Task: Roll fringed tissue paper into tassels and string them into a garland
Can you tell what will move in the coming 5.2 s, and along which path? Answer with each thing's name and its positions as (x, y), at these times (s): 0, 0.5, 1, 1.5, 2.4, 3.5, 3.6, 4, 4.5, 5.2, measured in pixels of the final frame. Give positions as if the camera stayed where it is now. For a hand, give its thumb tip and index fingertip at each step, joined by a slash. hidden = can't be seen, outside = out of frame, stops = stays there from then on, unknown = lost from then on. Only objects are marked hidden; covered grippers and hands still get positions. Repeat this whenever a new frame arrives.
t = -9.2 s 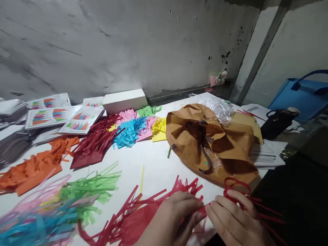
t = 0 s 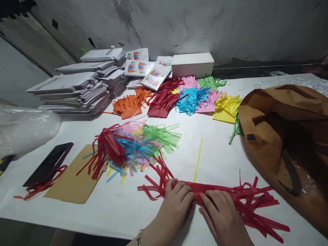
red fringed tissue sheet: (199, 192) (200, 200) (197, 199) (195, 202) (197, 201) (203, 203) (202, 203) (212, 217) (250, 237) (308, 236)
left hand: (189, 200)/(195, 202) (185, 200)/(189, 206) (184, 192)/(187, 196) (190, 201)/(192, 208) (188, 201)/(193, 204) (193, 199)/(195, 201) (196, 200)/(194, 203) (209, 217)/(212, 223) (261, 243)/(247, 239) (315, 221)/(311, 229)
right hand: (208, 206)/(201, 198) (217, 202)/(214, 205) (213, 204)/(204, 201) (207, 205)/(198, 207) (204, 201)/(200, 209) (217, 204)/(212, 204) (215, 207)/(207, 204) (224, 224)/(213, 216) (257, 238)/(246, 224) (315, 226)/(294, 233)

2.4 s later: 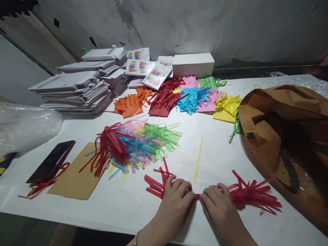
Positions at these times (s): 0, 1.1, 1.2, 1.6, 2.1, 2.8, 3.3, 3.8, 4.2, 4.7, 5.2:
red fringed tissue sheet: (198, 197) (204, 199) (203, 199) (212, 211) (249, 229) (305, 228) (323, 222) (321, 223) (294, 218) (254, 215) (236, 214)
left hand: (189, 197)/(194, 200) (194, 195)/(196, 197) (196, 197)/(195, 199) (210, 211)/(213, 218) (260, 234)/(247, 231) (311, 214)/(308, 222) (315, 168)/(321, 172) outside (292, 180)/(276, 182) (221, 191)/(218, 195) (206, 194)/(206, 201)
right hand: (205, 197)/(200, 205) (217, 200)/(212, 200) (215, 202)/(208, 200) (224, 217)/(213, 211) (256, 230)/(245, 217) (312, 219)/(292, 226) outside/(318, 196) outside/(327, 208) (304, 207)/(291, 210) (237, 207)/(230, 215) (221, 211)/(211, 213)

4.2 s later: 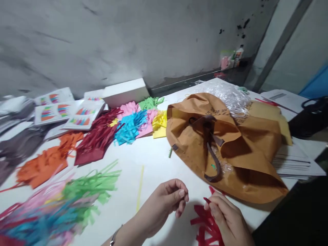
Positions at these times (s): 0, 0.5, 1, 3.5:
red fringed tissue sheet: (208, 222) outside outside outside
left hand: (188, 190)/(187, 195) outside outside outside
right hand: (213, 204)/(207, 213) outside outside outside

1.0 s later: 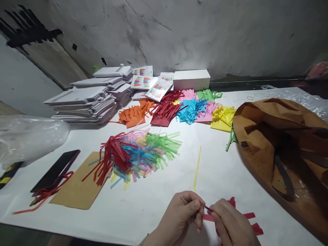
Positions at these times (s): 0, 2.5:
red fringed tissue sheet: (231, 217) (221, 214)
left hand: (203, 198)/(204, 207) (206, 222)/(202, 220)
right hand: (217, 216)/(209, 219) (214, 225)/(214, 237)

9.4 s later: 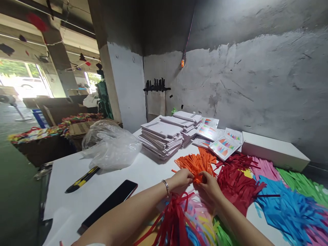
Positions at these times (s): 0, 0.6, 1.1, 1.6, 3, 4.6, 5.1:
orange fringed tissue sheet: (197, 169) (198, 169) (198, 170) (199, 170) (198, 168) outside hidden
left hand: (195, 182)/(195, 178) (197, 183)/(197, 179) (197, 183)/(197, 179) (201, 184)/(200, 180) (202, 172)/(201, 169) outside/(259, 205) unknown
right hand: (196, 180)/(197, 177) (197, 186)/(199, 182) (201, 188)/(203, 187) (202, 180)/(203, 177) (198, 188)/(199, 185) outside unknown

